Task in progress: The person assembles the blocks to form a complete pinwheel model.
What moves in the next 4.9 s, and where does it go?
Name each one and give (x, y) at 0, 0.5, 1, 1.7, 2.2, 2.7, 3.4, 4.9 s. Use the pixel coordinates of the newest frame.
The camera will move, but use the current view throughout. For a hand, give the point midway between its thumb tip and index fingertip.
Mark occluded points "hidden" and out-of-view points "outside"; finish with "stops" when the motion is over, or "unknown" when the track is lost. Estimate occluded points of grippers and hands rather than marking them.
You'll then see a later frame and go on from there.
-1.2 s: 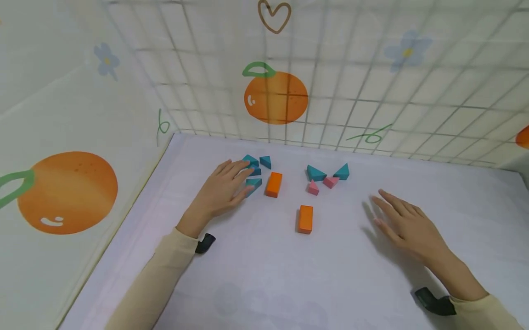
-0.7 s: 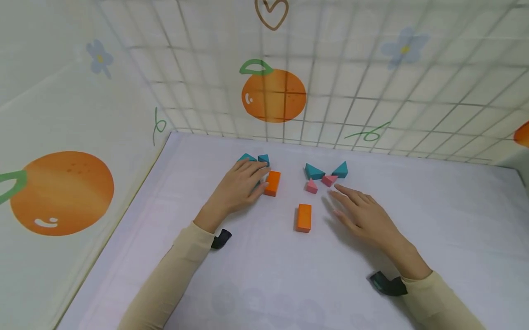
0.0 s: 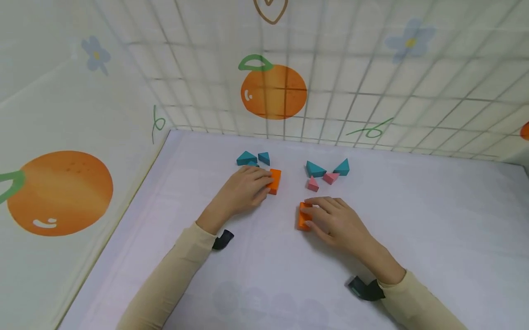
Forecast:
orange rectangular block: (305, 216) (304, 216) (296, 212) (287, 208) (286, 207) (284, 209) stops
left hand: (270, 186) (271, 189) (271, 188) (274, 191) (275, 190) (275, 191) stops
right hand: (303, 217) (304, 220) (299, 221) (291, 227) (292, 225) (289, 227) stops

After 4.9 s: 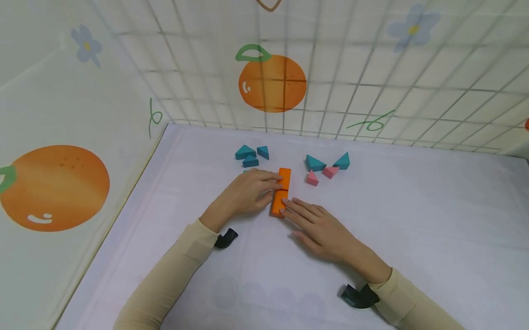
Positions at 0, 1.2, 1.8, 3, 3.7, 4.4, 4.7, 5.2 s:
small pink triangular block: (312, 179) (312, 179) (312, 179) (312, 179) (310, 177) (301, 173) (293, 169) (292, 168)
left hand: (276, 190) (276, 191) (277, 195) (278, 196) (278, 197) stops
right hand: (285, 223) (286, 222) (286, 223) (298, 205) (311, 191) (300, 181) (293, 175) (291, 174)

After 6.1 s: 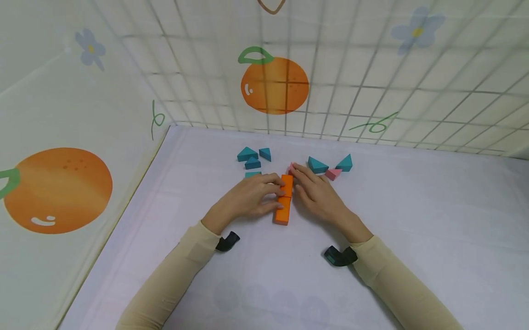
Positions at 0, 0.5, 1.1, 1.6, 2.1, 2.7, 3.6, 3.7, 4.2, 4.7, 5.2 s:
teal triangular block: (317, 165) (317, 165) (317, 165) (317, 165) (317, 165) (317, 165) (317, 165) (317, 165) (315, 165) (305, 166) (298, 167)
right hand: (291, 178) (289, 179) (287, 179) (288, 177) (285, 179) (285, 180) (285, 180) (288, 178) (314, 170) (306, 171) (299, 175)

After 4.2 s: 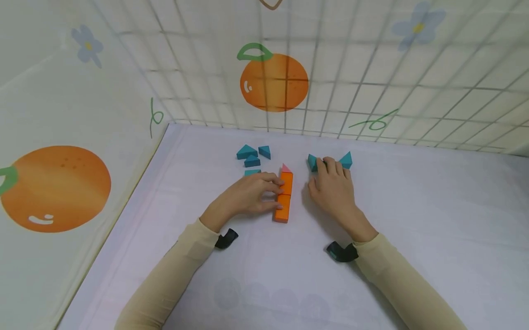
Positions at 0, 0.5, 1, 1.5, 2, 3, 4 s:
teal triangular block: (315, 163) (305, 164) (297, 165) (293, 165) stops
right hand: (314, 168) (306, 169) (299, 173) (294, 175) (291, 176) stops

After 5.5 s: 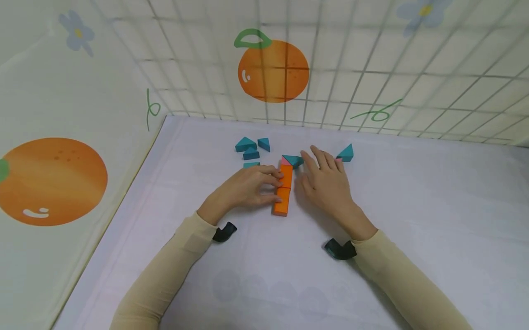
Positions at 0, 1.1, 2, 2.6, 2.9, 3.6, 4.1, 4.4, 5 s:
small pink triangular block: (338, 160) (329, 160) (326, 157) (320, 155) (314, 155) (311, 154) (309, 153) (307, 153) (304, 152)
right hand: (302, 164) (317, 167) (314, 163) (307, 165) (306, 164) (305, 162) (304, 160) (301, 160) (299, 158)

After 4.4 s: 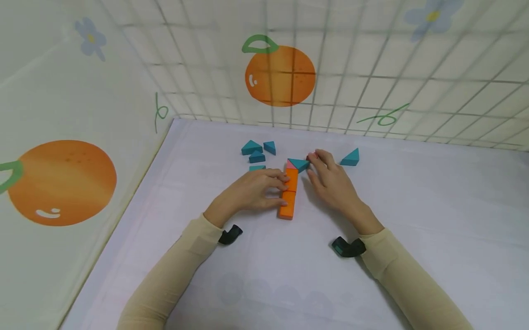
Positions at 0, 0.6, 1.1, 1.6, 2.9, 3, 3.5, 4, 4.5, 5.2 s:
small pink triangular block: (312, 157) (310, 155) (307, 156) (303, 156) (295, 155) stops
right hand: (307, 163) (304, 161) (301, 163) (297, 164) (292, 163) stops

